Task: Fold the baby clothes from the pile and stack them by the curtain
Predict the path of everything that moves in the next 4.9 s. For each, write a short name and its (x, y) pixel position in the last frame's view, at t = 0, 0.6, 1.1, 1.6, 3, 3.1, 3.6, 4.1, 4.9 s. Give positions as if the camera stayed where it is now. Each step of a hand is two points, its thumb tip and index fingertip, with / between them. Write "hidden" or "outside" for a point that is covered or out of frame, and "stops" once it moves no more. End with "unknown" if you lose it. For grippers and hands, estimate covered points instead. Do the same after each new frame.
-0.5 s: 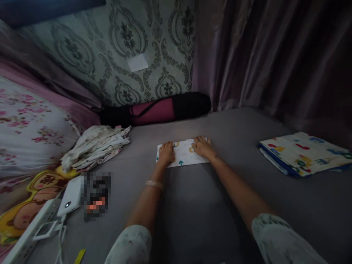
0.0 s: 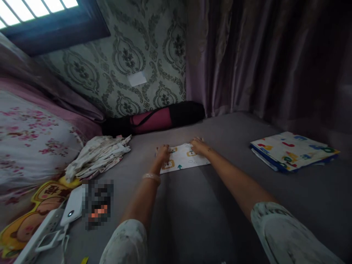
white baby garment with orange lion print: (182, 156) (178, 140) (182, 159) stops
left hand: (168, 152)/(169, 149) (159, 145)/(164, 140) (164, 171)/(168, 172) (179, 156)/(176, 151) (169, 157)/(163, 155) (168, 158)/(163, 155) (178, 158)/(172, 154) (178, 158)/(179, 154) (165, 153)/(168, 151)
right hand: (193, 148)/(190, 146) (197, 138)/(191, 137) (203, 162)/(198, 162) (181, 158)/(178, 152) (194, 151)/(196, 146) (194, 151)/(196, 146) (187, 155)/(188, 149) (185, 155)/(185, 148) (171, 158)/(174, 151)

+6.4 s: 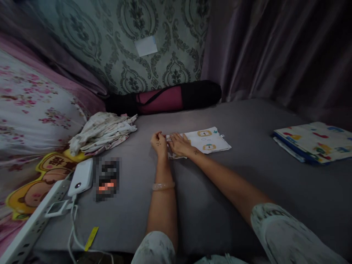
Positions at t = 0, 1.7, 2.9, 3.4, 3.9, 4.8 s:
white baby garment with orange lion print: (196, 142) (196, 142) (197, 144) (263, 133) outside (313, 141)
left hand: (159, 135)/(162, 132) (162, 144)/(161, 146) (172, 143)/(171, 145) unknown
right hand: (169, 143)/(169, 138) (205, 135)/(207, 130) (214, 140)/(214, 138) (290, 126)/(285, 125) unknown

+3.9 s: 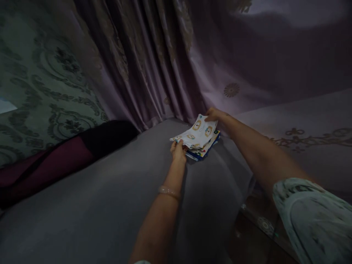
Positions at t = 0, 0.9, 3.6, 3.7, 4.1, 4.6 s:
white baby garment with orange lion print: (196, 134) (195, 141) (176, 153) stops
cream long-sleeved baby shirt: hidden hidden outside outside outside (67, 171)
left hand: (182, 140)/(178, 138) (181, 163)/(176, 156) outside outside outside outside

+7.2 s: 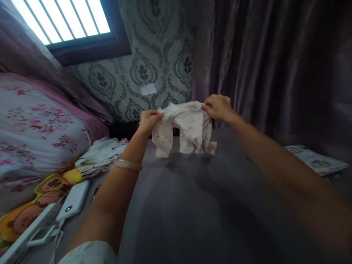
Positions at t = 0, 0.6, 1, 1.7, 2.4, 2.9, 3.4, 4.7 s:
cream long-sleeved baby shirt: hidden (183, 138) (180, 131) (190, 188) (187, 181) (185, 175) (184, 171) (185, 171)

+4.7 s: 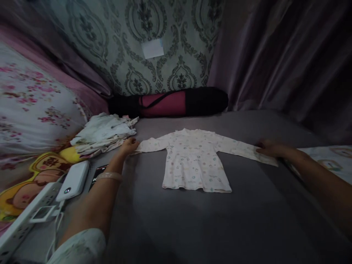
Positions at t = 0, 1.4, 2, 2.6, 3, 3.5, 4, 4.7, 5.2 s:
left hand: (140, 143)/(138, 143) (151, 138)/(153, 135) (158, 143)/(158, 137) (183, 132)/(182, 131) (181, 130)/(178, 130) (187, 139)/(182, 133) (167, 160)/(164, 159) (169, 170)/(165, 174) (164, 174)/(162, 172)
right hand: (257, 150)/(256, 150) (219, 140)/(219, 137) (230, 143)/(231, 138) (202, 131)/(200, 130) (203, 129)/(202, 128) (194, 139)/(198, 132) (222, 157)/(224, 163) (219, 175)/(222, 174) (227, 184)/(221, 174)

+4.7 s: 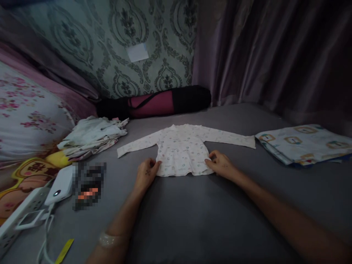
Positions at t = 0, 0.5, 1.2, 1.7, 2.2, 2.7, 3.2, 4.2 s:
left hand: (160, 162)/(157, 166) (156, 166)/(154, 165) (161, 148)/(160, 151) (158, 147)/(156, 145) (193, 157)/(195, 155) (213, 164)/(209, 153) (234, 185)/(223, 165) (182, 156)/(182, 151)
right hand: (206, 160)/(209, 159) (213, 166)/(208, 160) (177, 146)/(180, 138) (153, 174)/(154, 160) (203, 139)/(201, 139) (211, 138)/(207, 139) (194, 148)/(190, 143) (186, 149)/(186, 140)

